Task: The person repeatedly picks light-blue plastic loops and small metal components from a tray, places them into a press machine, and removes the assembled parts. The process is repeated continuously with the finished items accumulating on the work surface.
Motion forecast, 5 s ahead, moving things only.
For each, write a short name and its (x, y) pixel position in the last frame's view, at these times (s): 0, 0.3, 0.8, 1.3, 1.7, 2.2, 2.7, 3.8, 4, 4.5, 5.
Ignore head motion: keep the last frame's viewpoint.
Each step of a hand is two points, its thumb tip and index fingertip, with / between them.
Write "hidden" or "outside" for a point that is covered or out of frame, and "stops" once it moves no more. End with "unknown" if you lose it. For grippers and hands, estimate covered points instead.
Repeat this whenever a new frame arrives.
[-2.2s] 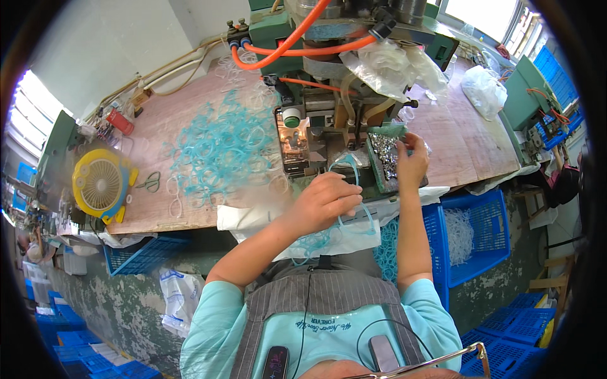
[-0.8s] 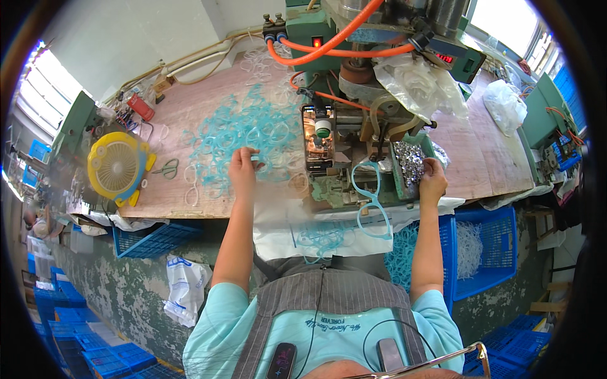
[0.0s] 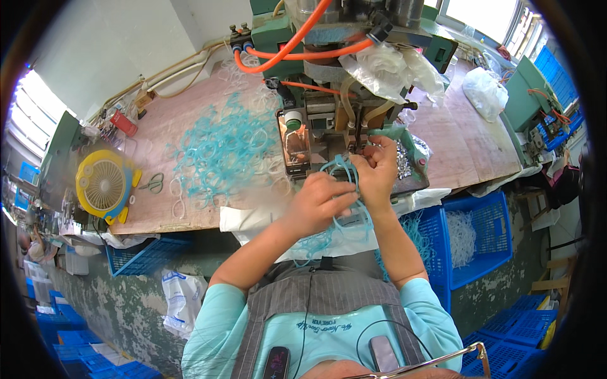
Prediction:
light-blue plastic glasses frame: (341, 192) (345, 189) (303, 124) (304, 125) (304, 127) (302, 123) (352, 195) (355, 196) (355, 196) (355, 196) hidden
light-blue plastic glasses frame: hidden hidden hidden hidden hidden hidden hidden hidden hidden (321, 175) (349, 198)
left hand: (349, 214)/(355, 197) (348, 210)/(353, 195) (297, 132)/(306, 125) (296, 132)/(303, 127) (300, 135)/(305, 128) (299, 133)/(305, 130) (354, 212)/(358, 200) (224, 167)/(215, 164) (209, 146)/(209, 142) (323, 185)/(323, 171) (354, 221)/(360, 204)
right hand: (352, 156)/(368, 139) (348, 155)/(367, 135) (342, 172)/(342, 165) (371, 159)/(374, 154) (360, 161)/(362, 155) (350, 154)/(368, 132) (405, 148)/(411, 141) (401, 142)/(401, 139) (401, 144)/(400, 139) (369, 156)/(371, 149) (350, 153)/(366, 140)

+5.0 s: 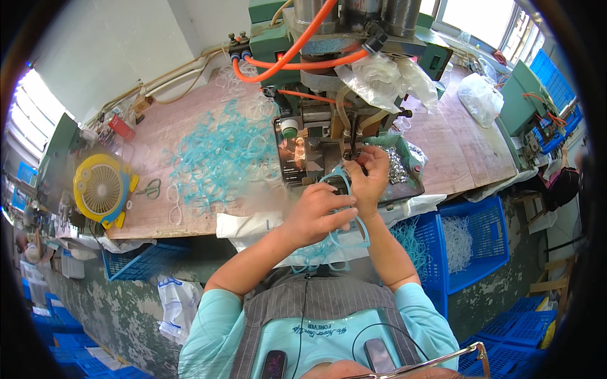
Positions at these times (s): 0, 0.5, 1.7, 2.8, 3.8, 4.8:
light-blue plastic glasses frame: hidden hidden (196, 179) (318, 210) (348, 204) (348, 204)
left hand: (350, 227)/(355, 211) (353, 221)/(356, 207) (205, 180)/(203, 180) (318, 190)/(342, 189) (305, 198)/(311, 203) (290, 183)/(290, 177)
right hand: (346, 160)/(361, 148) (393, 161)/(398, 155) (396, 161)/(396, 158) (348, 161)/(364, 146) (396, 162)/(397, 160) (375, 163)/(378, 155)

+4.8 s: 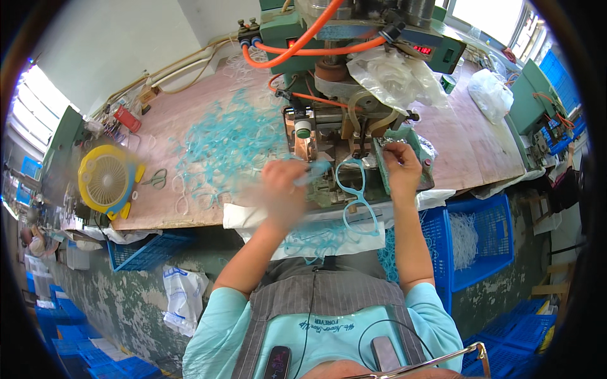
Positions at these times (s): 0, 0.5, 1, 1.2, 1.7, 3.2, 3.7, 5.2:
light-blue plastic glasses frame: (309, 171) (353, 197) (304, 123) (311, 126) (312, 129) (361, 195) (359, 198) hidden
left hand: (300, 174)/(300, 167) (354, 213)/(363, 201) (301, 132)/(310, 123) (307, 134)/(315, 126) (307, 133)/(313, 125) (359, 207)/(367, 198) (269, 118)/(258, 112) (356, 220)/(365, 207)
right hand: (386, 155)/(388, 147) (357, 152)/(373, 138) (358, 153)/(376, 138) (355, 153)/(373, 138) (359, 158)/(370, 149) (403, 160)/(408, 156) (405, 154)/(406, 155) (357, 154)/(375, 138)

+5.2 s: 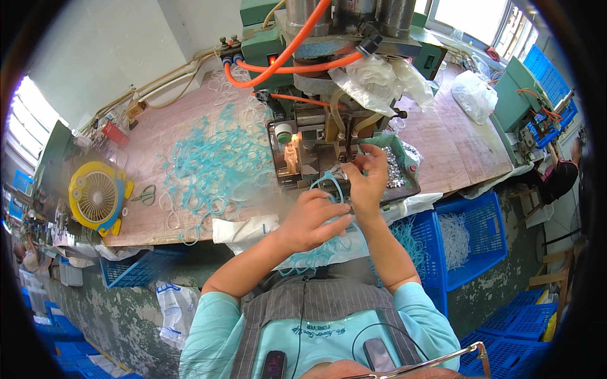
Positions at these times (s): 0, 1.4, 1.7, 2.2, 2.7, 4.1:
light-blue plastic glasses frame: hidden hidden hidden (218, 162) (219, 149) (281, 141)
left hand: (343, 230)/(351, 217) (337, 215)/(346, 203) (232, 184)/(238, 174) (205, 147)/(214, 156) (213, 150)/(217, 145) (283, 152)/(285, 143)
right hand: (341, 165)/(359, 148) (388, 165)/(391, 165) (394, 165)/(394, 161) (398, 165)/(397, 160) (377, 162)/(379, 157) (348, 168)/(356, 153)

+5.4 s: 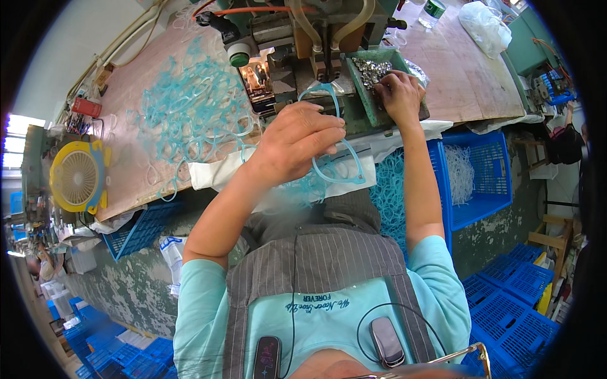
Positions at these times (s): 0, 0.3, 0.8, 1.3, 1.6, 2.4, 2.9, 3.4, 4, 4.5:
light-blue plastic glasses frame: hidden hidden (308, 183) (285, 120) (320, 125) (333, 130) (332, 133) (332, 133) (332, 133) hidden
light-blue plastic glasses frame: hidden hidden hidden hidden hidden hidden hidden hidden (312, 115) (325, 129)
left hand: (337, 148)/(342, 132) (316, 192)/(305, 180) (307, 185)/(306, 182) (293, 142)/(298, 133) (325, 142)/(334, 126) (337, 150)/(343, 135) (307, 158)/(299, 133) (238, 160)/(239, 151) (315, 136)/(325, 122) (329, 154)/(338, 135)
right hand: (378, 86)/(384, 79) (385, 82)/(386, 80) (393, 81)/(392, 79) (369, 78)/(372, 68) (338, 87)/(355, 67) (389, 79)/(396, 71) (389, 81)/(391, 80) (391, 80)/(390, 78) (355, 79)/(360, 68) (329, 77)/(347, 58)

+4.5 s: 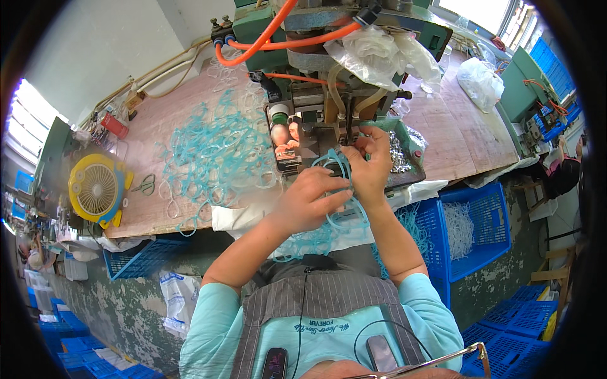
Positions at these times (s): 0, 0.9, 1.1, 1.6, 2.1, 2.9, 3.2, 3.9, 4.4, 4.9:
light-blue plastic glasses frame: (339, 189) (350, 196) (346, 191) (347, 194) (347, 194) (347, 194) hidden hidden hidden hidden
light-blue plastic glasses frame: hidden hidden hidden hidden hidden (318, 172) (337, 189) (346, 192) (357, 191) (357, 191)
left hand: (341, 209)/(350, 194) (346, 206)/(351, 196) (347, 207)/(353, 196) (330, 200)/(334, 190) (225, 193)/(220, 194) (321, 189)/(319, 173) (344, 211)/(348, 192) (350, 209)/(354, 194) (244, 201)/(241, 190) (193, 209)/(190, 205)
right hand: (344, 147)/(359, 131) (360, 143)/(372, 131) (397, 141)/(402, 134) (390, 147)/(392, 147) (395, 148)/(395, 143) (357, 152)/(366, 138) (347, 148)/(364, 131) (380, 152)/(384, 145) (397, 145)/(397, 144) (396, 146)/(396, 142)

